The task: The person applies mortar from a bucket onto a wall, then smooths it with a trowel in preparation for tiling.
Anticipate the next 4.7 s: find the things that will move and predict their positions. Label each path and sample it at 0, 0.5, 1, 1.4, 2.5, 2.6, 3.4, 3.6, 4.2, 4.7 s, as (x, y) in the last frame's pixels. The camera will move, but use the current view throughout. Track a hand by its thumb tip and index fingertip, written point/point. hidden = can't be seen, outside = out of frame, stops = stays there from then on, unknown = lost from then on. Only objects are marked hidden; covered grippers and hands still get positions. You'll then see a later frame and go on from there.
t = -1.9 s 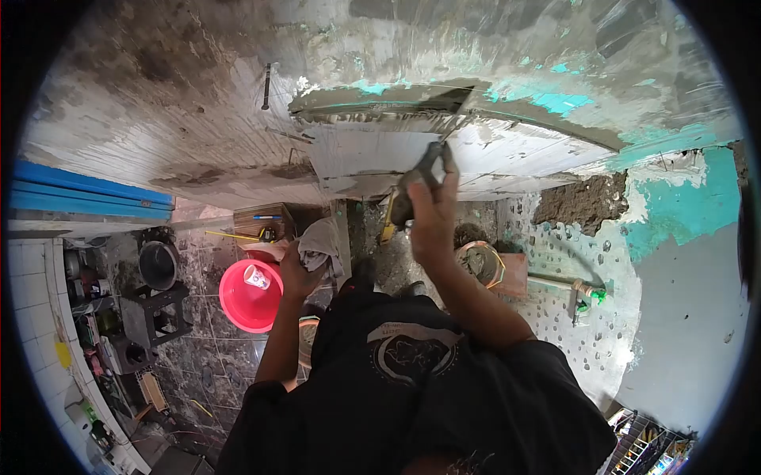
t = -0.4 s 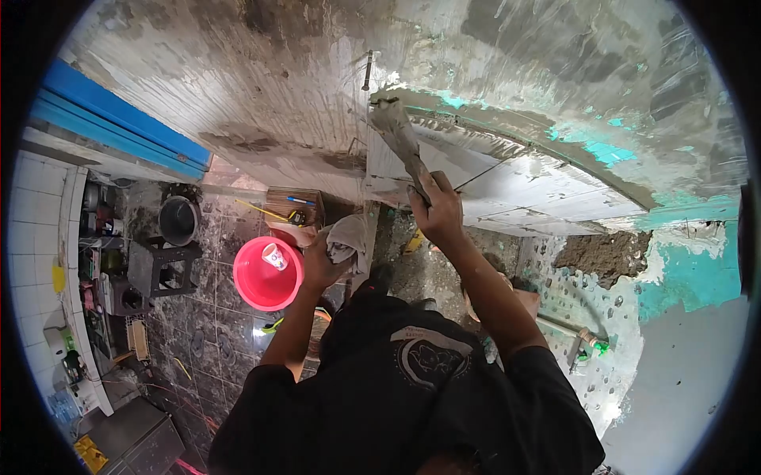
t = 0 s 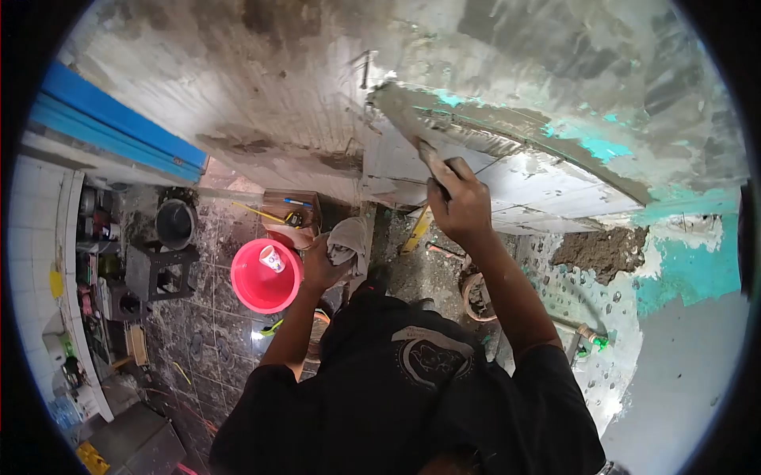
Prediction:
metal scraper trowel: (420, 140) (534, 164) (588, 191) (625, 210) (623, 212) (618, 214) (620, 210) (605, 229) (642, 238) (643, 237)
grey-white cloth rag: (347, 243) (356, 236) (369, 232) (395, 235) (487, 247) (487, 246) (475, 248) (471, 244) (474, 230) (447, 224)
left hand: (351, 259)/(339, 238) (358, 251)/(348, 228) (368, 246)/(360, 224) (393, 249)/(383, 228) (481, 253)/(477, 233) (481, 252)/(477, 232) (471, 253)/(465, 235) (466, 249)/(459, 231) (469, 238)/(462, 220) (442, 230)/(433, 213)
right hand: (437, 183)/(431, 152) (545, 204)/(541, 175) (592, 227)/(593, 200) (623, 242)/(629, 219) (613, 222)/(623, 216) (607, 225)/(619, 220) (619, 218)/(613, 219) (606, 238)/(600, 236) (638, 246)/(640, 241) (638, 243)/(641, 236)

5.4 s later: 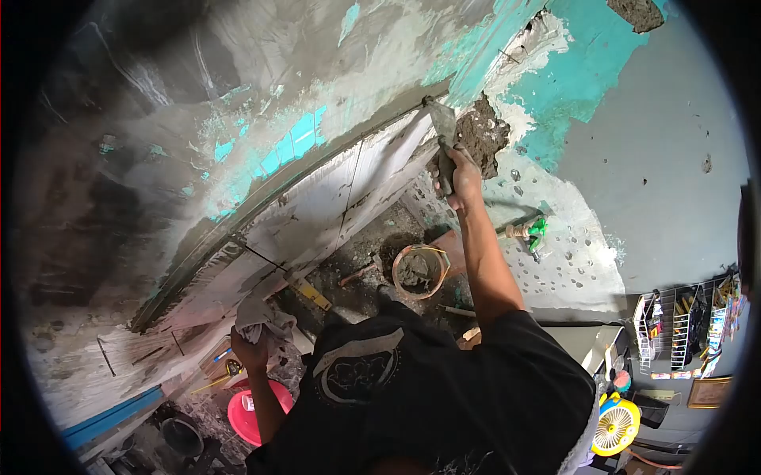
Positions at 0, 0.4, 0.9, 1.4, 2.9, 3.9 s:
metal scraper trowel: (446, 142) (448, 128) (444, 132) (464, 119) (448, 136) (454, 134)
grey-white cloth rag: (262, 319) (257, 322) (259, 322) (267, 325) (276, 323) (258, 335)
left hand: (261, 327)/(247, 322) (260, 334)/(244, 329) (262, 329)/(246, 325) (268, 334)/(251, 328) (276, 333)/(260, 326) (260, 347)/(243, 339)
right hand: (451, 151)/(443, 152) (439, 146)/(453, 130) (447, 161)/(446, 138) (480, 150)/(472, 125) (452, 149)/(450, 131) (455, 142)/(451, 131)

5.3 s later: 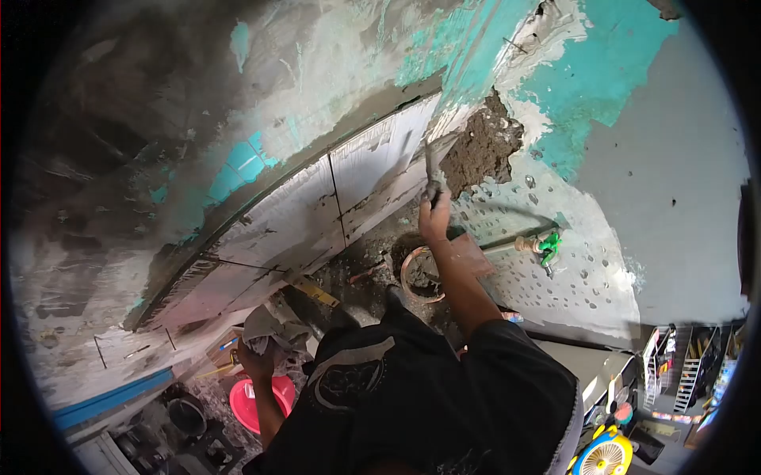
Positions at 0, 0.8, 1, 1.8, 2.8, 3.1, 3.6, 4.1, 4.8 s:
metal scraper trowel: (432, 180) (413, 127) (420, 156) (450, 134) (424, 134) (439, 130) (427, 133) (456, 120) (382, 179)
grey-white cloth rag: (269, 330) (300, 322) (304, 312) (268, 331) (248, 334) (251, 331) (247, 333) (251, 338) (249, 332)
left hand: (270, 339)/(251, 332) (300, 332)/(279, 323) (299, 322)/(281, 314) (266, 342)/(251, 331) (248, 345)/(234, 336) stops
right hand: (424, 191)/(431, 178) (417, 129)/(414, 138) (425, 155)/(422, 162) (453, 132)/(448, 133) (425, 157)/(430, 133) (447, 155)/(445, 126) (433, 159)/(435, 138) (456, 123)/(452, 126) (390, 183)/(383, 182)

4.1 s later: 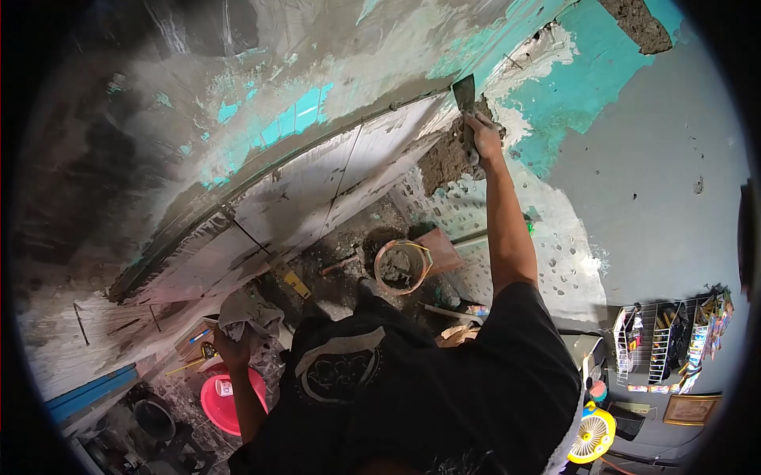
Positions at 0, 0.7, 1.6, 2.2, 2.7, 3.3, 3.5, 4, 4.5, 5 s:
metal scraper trowel: (467, 114) (417, 149) (469, 115) (435, 137) (452, 126) (457, 116) (475, 119) (416, 137) (405, 136) (424, 124)
right hand: (467, 116)/(462, 118) (425, 152)/(415, 152) (467, 130)/(465, 127) (434, 147)/(430, 134) (455, 146)/(458, 129) (465, 137)/(460, 118) (474, 131)/(471, 128) (419, 142)/(413, 145) (400, 155)/(410, 138) (431, 126)/(416, 132)

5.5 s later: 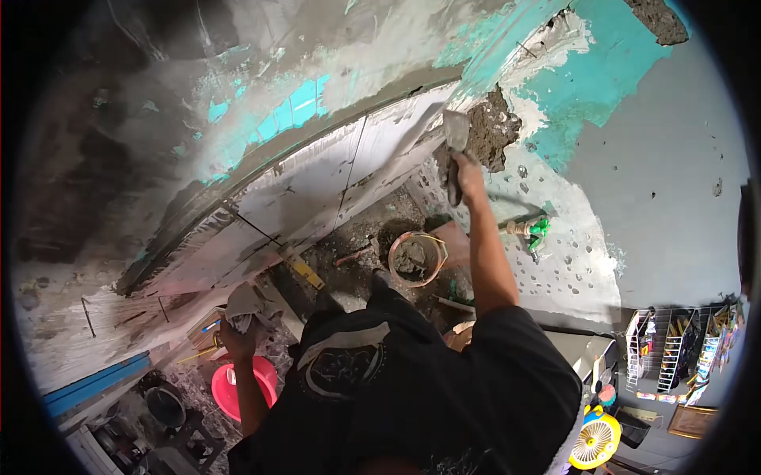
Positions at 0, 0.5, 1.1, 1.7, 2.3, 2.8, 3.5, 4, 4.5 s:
metal scraper trowel: (455, 151) (415, 150) (436, 126) (423, 124) (453, 116) (416, 155) (463, 163) (456, 143) (444, 145)
grey-white cloth rag: (247, 309) (253, 308) (251, 308) (250, 311) (255, 308) (253, 313) (280, 334) (314, 328) (320, 311)
left hand: (252, 319)/(235, 308) (252, 319)/(236, 310) (251, 318)/(235, 308) (250, 323)/(234, 313) (253, 320)/(238, 311) (252, 318)/(235, 308) (268, 329)/(251, 326) (297, 328)/(276, 329) (305, 307)/(284, 309)
right hand: (454, 152)/(450, 158) (420, 153)/(414, 149) (440, 131)/(430, 127) (423, 146)/(428, 120) (464, 136)/(456, 110) (413, 172)/(413, 155) (457, 165)/(457, 163) (452, 144)/(454, 145) (441, 150)/(440, 149)

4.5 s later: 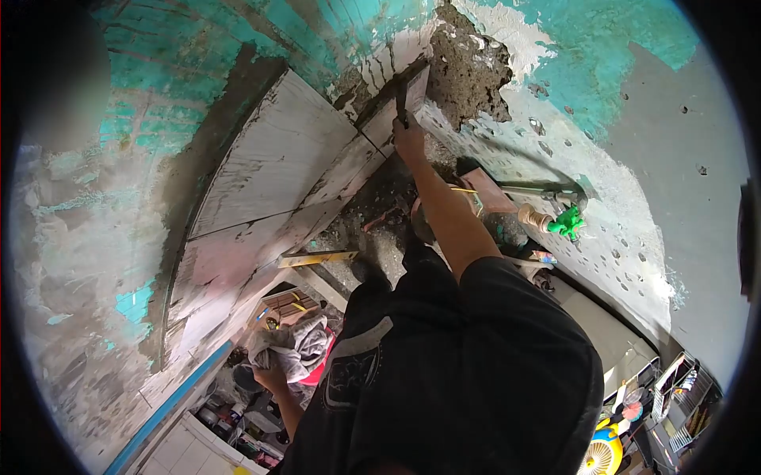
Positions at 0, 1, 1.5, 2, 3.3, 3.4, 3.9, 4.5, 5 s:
metal scraper trowel: (402, 109) (397, 149) (460, 214) (433, 113) (416, 108) (420, 106) (431, 99) (412, 98) (374, 143)
grey-white cloth rag: (289, 348) (277, 345) (274, 341) (275, 340) (287, 348) (288, 350) (288, 349) (292, 342) (288, 339)
left hand: (271, 351)/(258, 353) (257, 351)/(245, 347) (256, 347)/(243, 344) (260, 346)/(246, 342) (270, 355)/(257, 357) (270, 355)/(258, 357) (274, 359)/(264, 359) (278, 349)/(266, 349) (276, 342)/(262, 345)
right hand: (396, 120)/(400, 114) (406, 152)/(397, 152) (453, 224)/(461, 220) (431, 124)/(428, 119) (420, 120)/(417, 106) (426, 119)/(420, 106) (438, 112)/(433, 99) (408, 110)/(408, 102) (377, 156)/(377, 150)

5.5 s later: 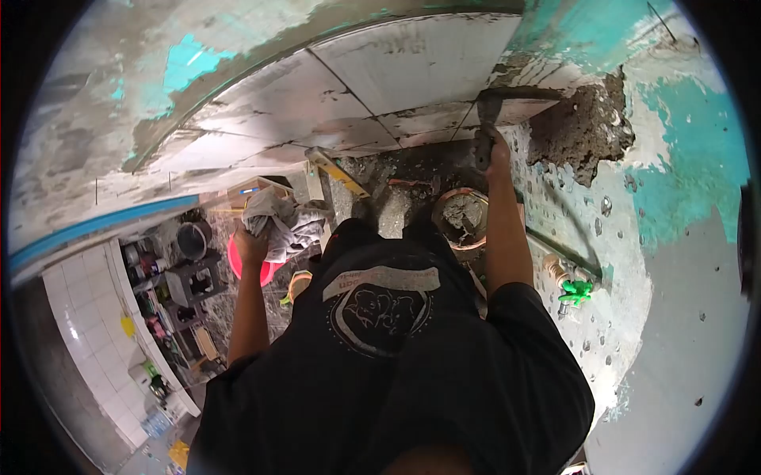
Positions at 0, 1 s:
metal scraper trowel: (486, 127) (476, 234)
grey-white cloth rag: (278, 220) (252, 246)
left hand: (267, 227)/(253, 220) (239, 247)/(231, 242)
right hand: (492, 129)/(483, 125) (471, 232)/(466, 233)

